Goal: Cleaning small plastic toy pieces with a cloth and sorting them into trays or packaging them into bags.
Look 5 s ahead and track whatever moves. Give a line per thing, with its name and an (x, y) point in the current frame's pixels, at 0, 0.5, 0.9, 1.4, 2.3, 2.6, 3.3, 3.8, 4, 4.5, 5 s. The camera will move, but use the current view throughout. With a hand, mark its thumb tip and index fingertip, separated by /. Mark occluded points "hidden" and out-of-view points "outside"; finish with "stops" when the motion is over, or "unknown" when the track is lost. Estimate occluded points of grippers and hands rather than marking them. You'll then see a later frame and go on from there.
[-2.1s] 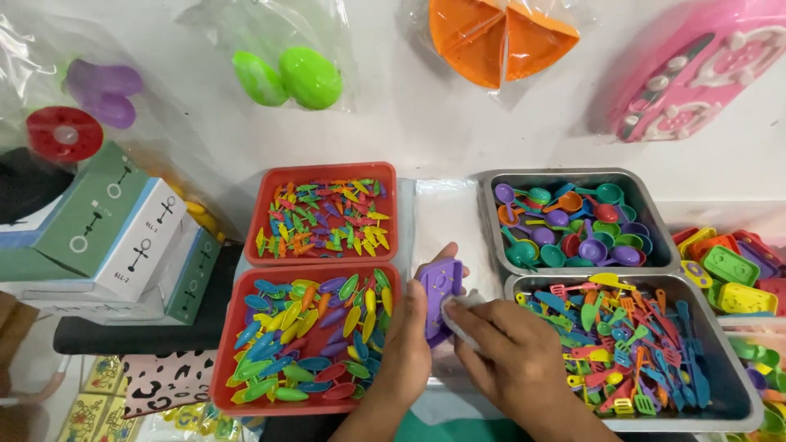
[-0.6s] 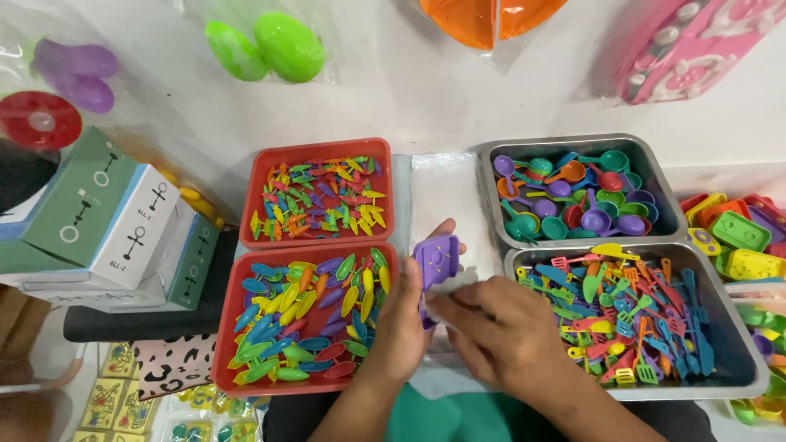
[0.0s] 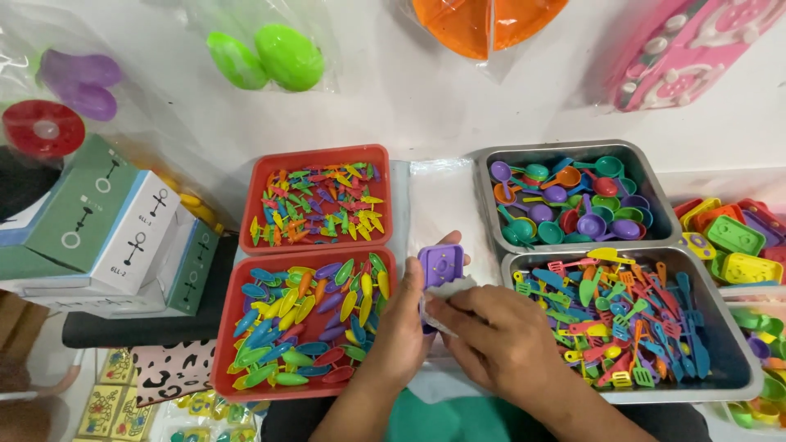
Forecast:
purple toy stove: (441, 275) (426, 280) (432, 281) (418, 276) (418, 275) (414, 275) (425, 278) (430, 281) (431, 280) (441, 286) (428, 282)
grey cleaning cloth: (447, 298) (475, 285) (453, 284) (447, 321) (438, 301) (453, 322) (458, 352) (456, 288) (452, 290) (468, 289) (475, 324)
left hand: (410, 262)/(458, 240) (394, 260)/(437, 228) (406, 264)/(446, 231) (385, 264)/(429, 223) (380, 274)/(421, 221) (379, 272)/(416, 220) (397, 287)/(431, 226) (403, 267)/(440, 227) (404, 266)/(442, 229) (417, 268)/(457, 236) (406, 261)/(439, 234)
right hand: (450, 330)/(432, 300) (478, 307)/(460, 275) (457, 311)/(444, 284) (444, 333)/(430, 311) (445, 321)/(443, 297) (445, 320)/(457, 306) (451, 316)/(431, 304) (456, 313)/(445, 287) (456, 314)/(448, 291) (464, 303)/(457, 276) (485, 293)/(474, 273)

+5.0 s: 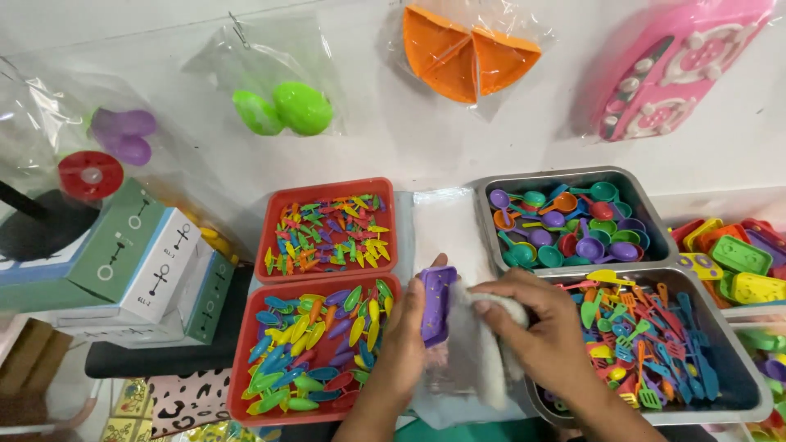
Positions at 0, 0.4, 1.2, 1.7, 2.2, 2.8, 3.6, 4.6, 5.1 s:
purple toy stove: (435, 303) (446, 313) (447, 313) (451, 308) (448, 297) (450, 303) (455, 320) (449, 295) (443, 303)
grey cleaning cloth: (479, 344) (470, 295) (473, 305) (476, 327) (455, 308) (460, 300) (472, 305) (453, 324) (465, 311)
left hand: (413, 282)/(445, 258) (429, 288)/(463, 272) (427, 288)/(464, 271) (434, 292)/(468, 266) (425, 288)/(460, 257) (421, 288)/(468, 267) (435, 288)/(481, 273) (417, 290)/(461, 257) (416, 289)/(452, 254)
right hand: (488, 314)/(478, 294) (477, 313)/(466, 287) (473, 325)/(462, 296) (467, 322)/(455, 303) (457, 330)/(443, 305) (461, 328)/(450, 304) (472, 322)/(462, 291) (458, 346)/(442, 327) (464, 334)/(451, 309)

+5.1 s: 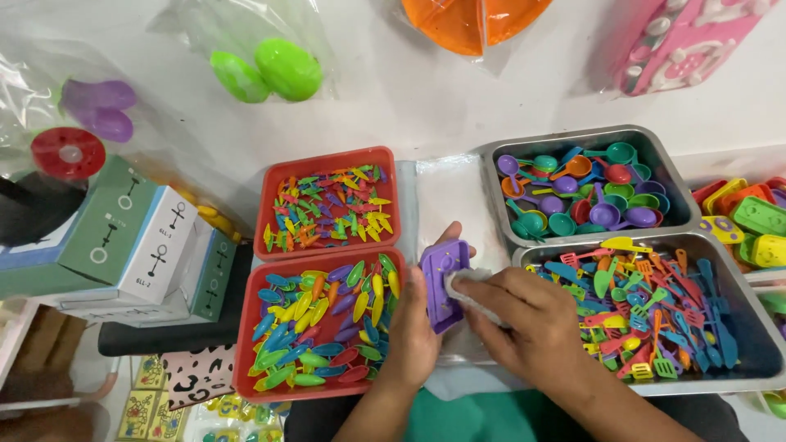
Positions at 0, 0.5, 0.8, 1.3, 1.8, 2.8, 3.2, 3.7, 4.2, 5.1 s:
purple toy stove: (443, 285) (442, 288) (446, 286) (427, 281) (427, 273) (432, 282) (440, 283) (449, 272) (505, 227) (456, 234)
grey cleaning cloth: (468, 292) (470, 293) (473, 290) (453, 309) (445, 359) (469, 280) (468, 275) (482, 370) (640, 276) (508, 305)
left hand: (413, 272)/(453, 231) (408, 272)/(448, 229) (414, 271)/(453, 230) (390, 270)/(436, 225) (387, 272)/(430, 221) (396, 266)/(440, 226) (407, 264)/(448, 228) (419, 263)/(444, 218) (510, 247)/(492, 199) (528, 316)/(516, 285)
right hand: (467, 317)/(452, 291) (478, 301)/(466, 274) (474, 307)/(466, 280) (454, 328)/(438, 304) (438, 342)/(422, 325) (479, 302)/(461, 276) (473, 299)/(459, 277) (477, 327)/(460, 317) (665, 241)/(651, 217) (536, 301)/(549, 283)

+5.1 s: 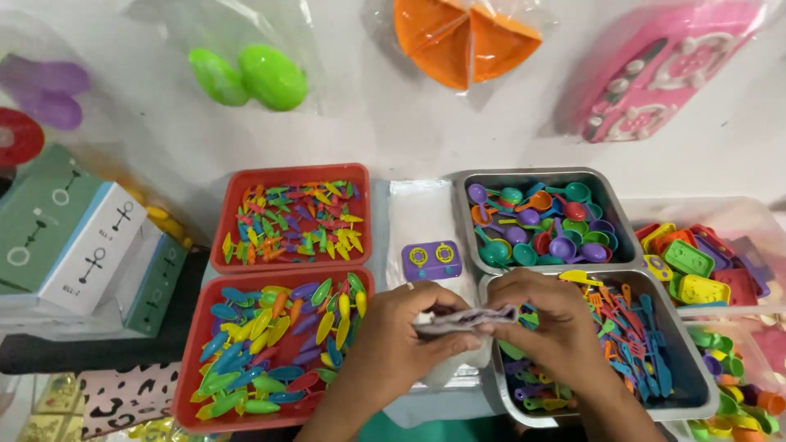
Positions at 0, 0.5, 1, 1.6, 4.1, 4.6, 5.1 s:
grey cleaning cloth: (457, 334) (429, 341) (435, 333) (432, 338) hidden hidden hidden
small green toy pot: hidden hidden hidden hidden hidden (719, 390) (778, 380)
left hand: (474, 344)/(464, 315) (432, 333)/(424, 318) (433, 332)/(423, 317) (437, 320)/(425, 305) unknown
right hand: (482, 331)/(493, 314) (479, 317)/(472, 298) (469, 319)/(458, 300) (451, 332)/(448, 312) (616, 365)/(611, 370) (724, 402)/(730, 382) (781, 384)/outside

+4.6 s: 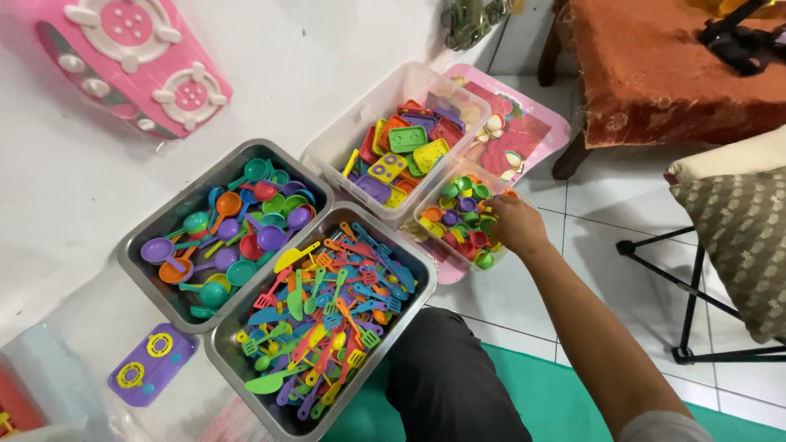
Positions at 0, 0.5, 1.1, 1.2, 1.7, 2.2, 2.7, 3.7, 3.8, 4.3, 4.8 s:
grey cleaning cloth: hidden hidden outside outside outside outside outside (93, 438) (89, 441) outside outside
small green toy pot: (488, 223) (504, 194) (107, 401) (95, 414) outside outside outside outside outside outside (85, 434)
right hand: (494, 230)/(490, 212) (506, 196)/(506, 171) (129, 409)/(88, 390) outside/(22, 424) outside (127, 426)/(107, 395) outside outside outside/(48, 435) outside/(36, 433) outside/(83, 408)

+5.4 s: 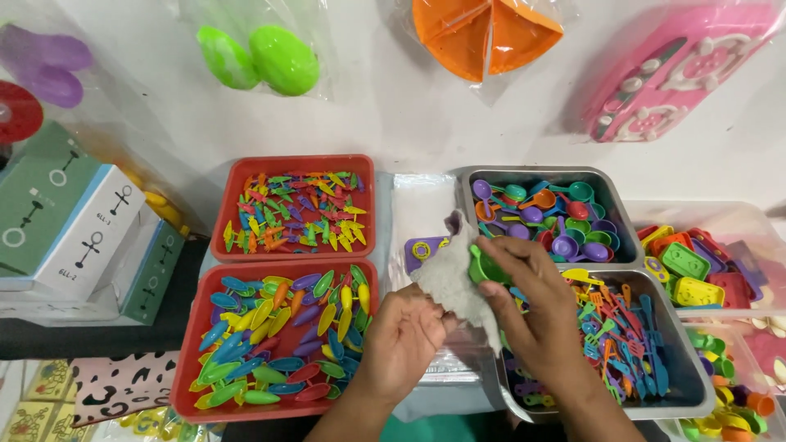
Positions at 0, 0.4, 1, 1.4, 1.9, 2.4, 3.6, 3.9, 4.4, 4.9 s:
grey cleaning cloth: (454, 282) (489, 312) (433, 282) (429, 299) (424, 319) (332, 255) (330, 242) (347, 241) (384, 241) (425, 258)
small green toy pot: (486, 265) (488, 285) (466, 305) (451, 318) (433, 335) (432, 249) (438, 208) (438, 208) (438, 208) hidden
left hand: (420, 294)/(459, 272) (487, 321)/(474, 271) (423, 288)/(425, 270) (410, 290)/(424, 315) (413, 298)/(432, 305) (291, 231)/(328, 223) (310, 247)/(319, 232) (319, 232)/(333, 221) (364, 241)/(368, 222) (403, 254)/(405, 279)
right hand: (478, 293)/(477, 244) (489, 309)/(489, 270) (444, 331)/(430, 312) (444, 325)/(440, 310) (447, 328)/(433, 315) (434, 239)/(429, 239) (471, 204)/(473, 202) (561, 208)/(567, 210) (516, 254)/(531, 255) (493, 273)/(489, 248)

